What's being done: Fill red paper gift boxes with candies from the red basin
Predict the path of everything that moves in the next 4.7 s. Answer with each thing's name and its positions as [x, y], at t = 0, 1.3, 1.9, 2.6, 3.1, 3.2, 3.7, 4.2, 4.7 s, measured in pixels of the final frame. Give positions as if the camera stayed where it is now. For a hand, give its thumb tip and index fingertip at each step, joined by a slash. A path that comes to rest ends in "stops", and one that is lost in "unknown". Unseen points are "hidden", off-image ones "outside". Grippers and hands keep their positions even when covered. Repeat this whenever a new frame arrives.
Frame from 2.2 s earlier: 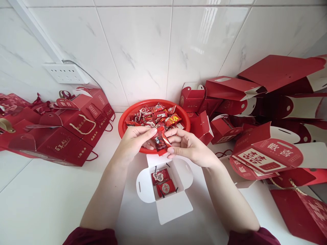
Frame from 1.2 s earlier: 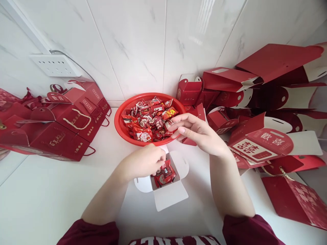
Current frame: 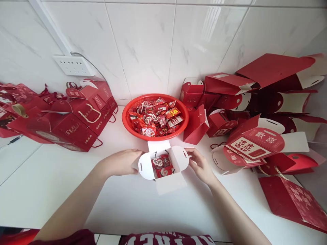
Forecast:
bunch of red wrapped candies: [162, 164] hidden hidden hidden hidden hidden [156, 172] [160, 165] [162, 164]
right hand: [187, 159]/[183, 152] [177, 164]/[174, 154] [173, 168]/[173, 160] [173, 166]/[171, 160] [173, 167]/[175, 153] [175, 166]/[177, 155] [181, 165]/[175, 164] [190, 160]/[185, 159] [174, 171]/[173, 150]

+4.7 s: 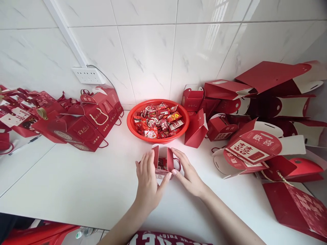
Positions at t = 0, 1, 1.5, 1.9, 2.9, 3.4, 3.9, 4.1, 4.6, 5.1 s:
red gift box with cord handles: [163, 162] [159, 167] [81, 171] [73, 161] [76, 157] [76, 154] [71, 154] stops
red gift box with double-happiness print: [255, 145] [255, 145] [255, 145] [255, 145] [255, 145] [255, 145] [255, 145] [254, 143] [209, 140] [169, 158]
left hand: [168, 174]/[156, 153] [164, 176]/[162, 158] [85, 173]/[79, 162] [75, 160]/[64, 152] [79, 154]/[71, 148] [79, 152]/[72, 146] [124, 171]/[132, 151] [149, 179]/[165, 159] [158, 157]/[165, 149] [162, 152]/[160, 160]
right hand: [173, 170]/[172, 150] [171, 177]/[165, 166] [173, 176]/[168, 167] [174, 173]/[169, 165] [173, 172]/[169, 162] [173, 172]/[169, 163] [225, 127]/[219, 121] [259, 130]/[266, 120] [228, 149]/[223, 148] unknown

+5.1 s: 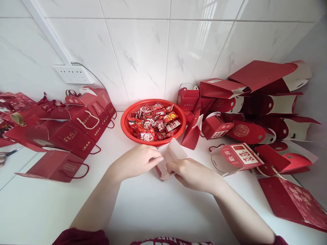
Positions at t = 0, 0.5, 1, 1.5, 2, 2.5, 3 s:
red gift box with double-happiness print: [169, 162] [166, 160] [168, 163] [168, 162] [169, 162] [170, 166] [173, 170]
left hand: [162, 157]/[160, 166] [148, 170]/[158, 169] [147, 165]/[158, 172] [155, 182]/[153, 181] [158, 179]/[153, 180] [166, 180]/[154, 178] [163, 182]/[158, 181]

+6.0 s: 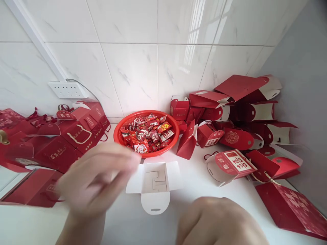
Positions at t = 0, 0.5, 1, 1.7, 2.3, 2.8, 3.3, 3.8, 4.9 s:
red gift box with double-happiness print: [155, 182] [155, 182] [155, 182] [155, 182] [155, 182] [155, 182] [156, 186] [168, 183] [161, 177]
white square packet with red characters: hidden hidden hidden hidden hidden [161, 136] [155, 161] [164, 120] [161, 124]

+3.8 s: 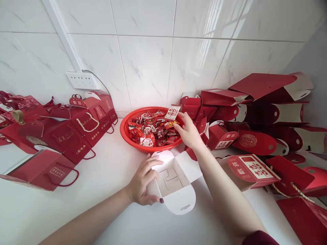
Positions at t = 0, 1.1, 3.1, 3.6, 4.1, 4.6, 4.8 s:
red gift box with double-happiness print: [173, 180] [164, 173] [167, 180] stops
white square packet with red characters: [173, 113] [168, 119] stops
left hand: [160, 204]/[157, 183] [149, 166]/[154, 162] [151, 170]/[157, 164] [153, 170]/[159, 162] stops
right hand: [176, 124]/[176, 114] [170, 126]/[166, 125] [160, 184]/[162, 187] [175, 132]/[176, 135] unknown

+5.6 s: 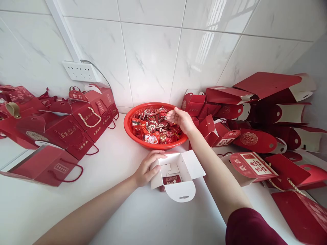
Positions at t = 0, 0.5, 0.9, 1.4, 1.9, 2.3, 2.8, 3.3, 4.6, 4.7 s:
red candy with round white label: hidden [164, 128] [170, 124] [175, 134] [175, 128] [167, 133] [172, 127] [170, 130] [170, 135] [170, 135]
left hand: [161, 167]/[167, 158] [160, 166]/[167, 158] [161, 169]/[167, 159] [161, 165]/[166, 155] [170, 129]/[167, 133] [164, 133]/[162, 137] [169, 131]/[164, 128] [168, 134]/[166, 135] [168, 139]/[166, 138] [167, 139]/[166, 139]
right hand: [175, 107]/[167, 115] [163, 132]/[160, 131] [167, 122]/[168, 119] [177, 128]/[179, 129] [179, 122]/[181, 123] [167, 137]/[164, 133] [174, 124]/[176, 127] [170, 133]/[170, 130] [173, 130]/[171, 136] [173, 131]/[171, 136]

